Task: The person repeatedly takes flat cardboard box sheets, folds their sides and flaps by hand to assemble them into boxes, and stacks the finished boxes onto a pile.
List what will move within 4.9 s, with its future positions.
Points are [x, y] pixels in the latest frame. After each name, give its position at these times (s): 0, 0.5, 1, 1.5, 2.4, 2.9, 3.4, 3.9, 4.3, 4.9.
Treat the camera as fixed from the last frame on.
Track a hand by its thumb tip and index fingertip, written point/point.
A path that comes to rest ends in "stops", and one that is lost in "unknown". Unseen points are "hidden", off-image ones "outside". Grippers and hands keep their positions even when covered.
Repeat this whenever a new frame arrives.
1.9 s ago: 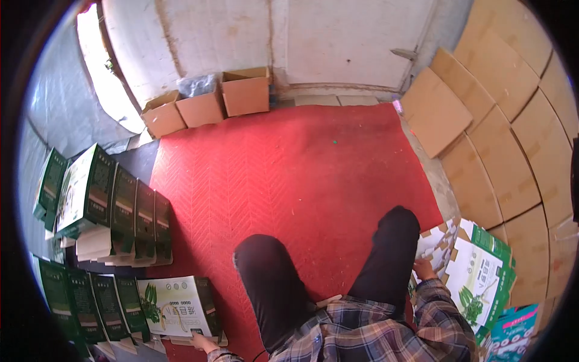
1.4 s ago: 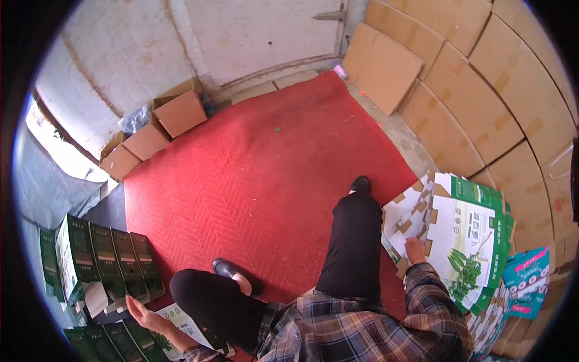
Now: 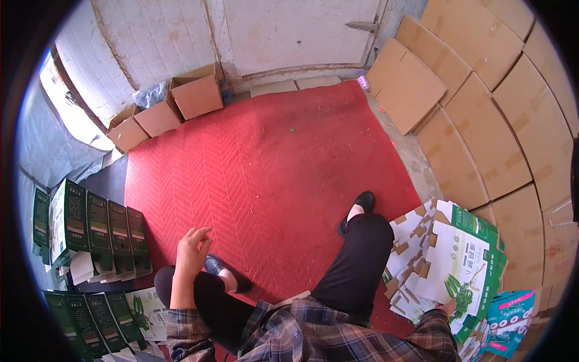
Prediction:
green and white printed cardboard box: [460, 267] [468, 249] [352, 151] [230, 217] [222, 233] [188, 221] [198, 216] [209, 217] [204, 229] [214, 229]
left hand: [209, 240]/[209, 227] [211, 240]/[210, 227] [196, 235]/[182, 207] [179, 245]/[179, 235] [205, 248]/[205, 238] [177, 231]/[178, 225] [197, 214]/[176, 190] [215, 228]/[191, 194] [231, 264]/[220, 231] [197, 261]/[183, 230]
right hand: [445, 295]/[448, 295] [467, 295]/[463, 287] [441, 195]/[434, 184] [356, 165]/[345, 158] [305, 196]/[333, 163] [317, 189]/[311, 155] [318, 200]/[314, 174] [322, 205]/[317, 178] [307, 210]/[309, 181] [298, 214]/[293, 199]

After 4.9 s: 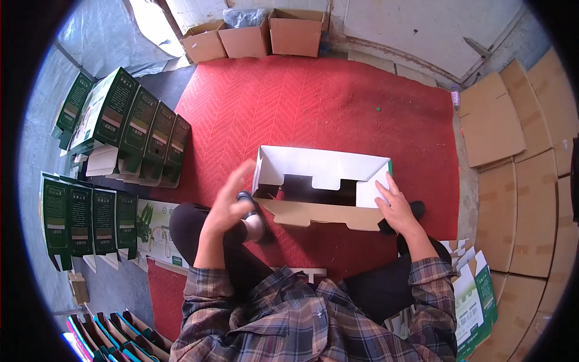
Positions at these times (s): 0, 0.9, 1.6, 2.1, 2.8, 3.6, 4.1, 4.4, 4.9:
green and white printed cardboard box: [320, 186] [327, 184] [325, 197] [335, 165] [336, 187] [334, 188] stops
left hand: [259, 207]/[253, 165] [296, 204]/[293, 183] [251, 165]/[262, 172] [245, 161]/[258, 159] [271, 173]/[271, 165] [280, 183]/[274, 166] [280, 182]/[276, 168] [281, 184]/[280, 174] [289, 190]/[286, 181]
right hand: [377, 198]/[377, 181] [367, 211]/[366, 188] [389, 186]/[382, 196] [413, 180]/[405, 181] [387, 203]/[389, 194] [385, 188]/[383, 188] [381, 203]/[390, 189] [379, 203]/[383, 189] [378, 201]/[377, 196]

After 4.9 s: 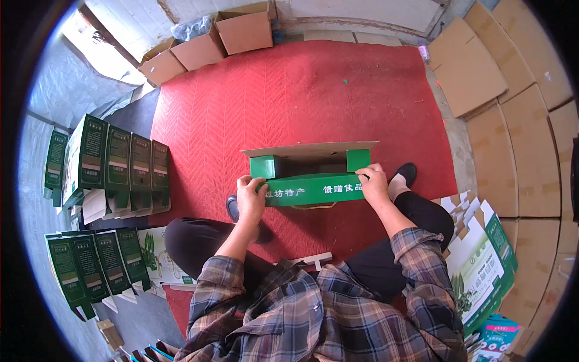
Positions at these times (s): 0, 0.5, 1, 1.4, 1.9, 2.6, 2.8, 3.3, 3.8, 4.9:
green and white printed cardboard box: [310, 176] [310, 172] [311, 174] [310, 173] [291, 158] [103, 249] [137, 266] [154, 261] [155, 260] [151, 263]
left hand: [266, 185]/[262, 177] [257, 174]/[254, 174] [259, 176]/[255, 173] [286, 201]/[283, 171] [274, 190]/[259, 162] [133, 288]/[130, 281] [153, 296]/[155, 288] [157, 284]/[162, 278] [156, 279]/[156, 287] [260, 159]/[263, 151]
right hand: [360, 174]/[359, 169] [358, 170]/[358, 167] [359, 171]/[358, 167] [358, 171]/[357, 167] [375, 143]/[374, 133] [399, 125]/[397, 115] [424, 126]/[422, 116] [463, 168]/[463, 162] [442, 230]/[441, 227] [450, 290]/[443, 289]

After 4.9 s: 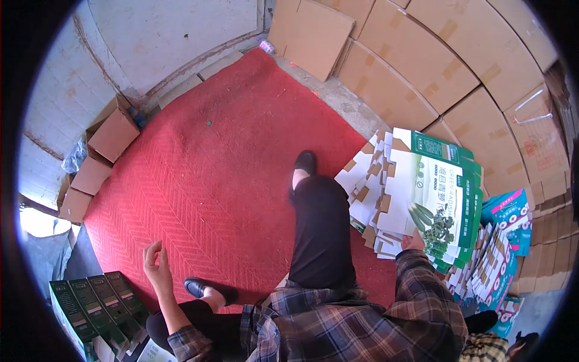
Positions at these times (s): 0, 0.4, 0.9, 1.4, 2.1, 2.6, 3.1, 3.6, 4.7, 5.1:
green and white printed cardboard box: [427, 193] [427, 193] [378, 131] [178, 241] [170, 245] [161, 250] [133, 263] [113, 275] [138, 269] [110, 289]
left hand: [162, 248]/[160, 240] [158, 254]/[156, 247] [154, 257]/[149, 247] [138, 282]/[127, 271] [145, 273]/[145, 266] [153, 279]/[152, 274] [132, 282]/[131, 274] [136, 279]/[122, 274] [191, 283]/[165, 256] [132, 293]/[112, 285]
right hand: [418, 224]/[411, 228] [425, 216]/[419, 215] [418, 177]/[409, 170] [288, 133]/[274, 134] [221, 169]/[247, 128] [217, 179]/[236, 136] [225, 175]/[209, 141] [242, 179]/[228, 155] [229, 205]/[222, 177] [232, 204]/[223, 186]

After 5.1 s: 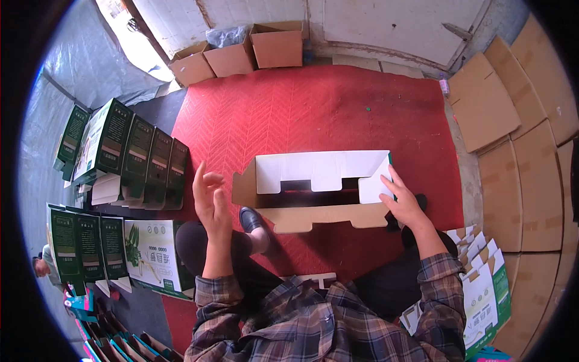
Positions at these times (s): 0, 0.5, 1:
left hand: [234, 188]/[211, 162] [281, 195]/[265, 165] [298, 210]/[295, 187]
right hand: [381, 195]/[382, 175] [384, 184]/[382, 172] [368, 209]/[368, 182]

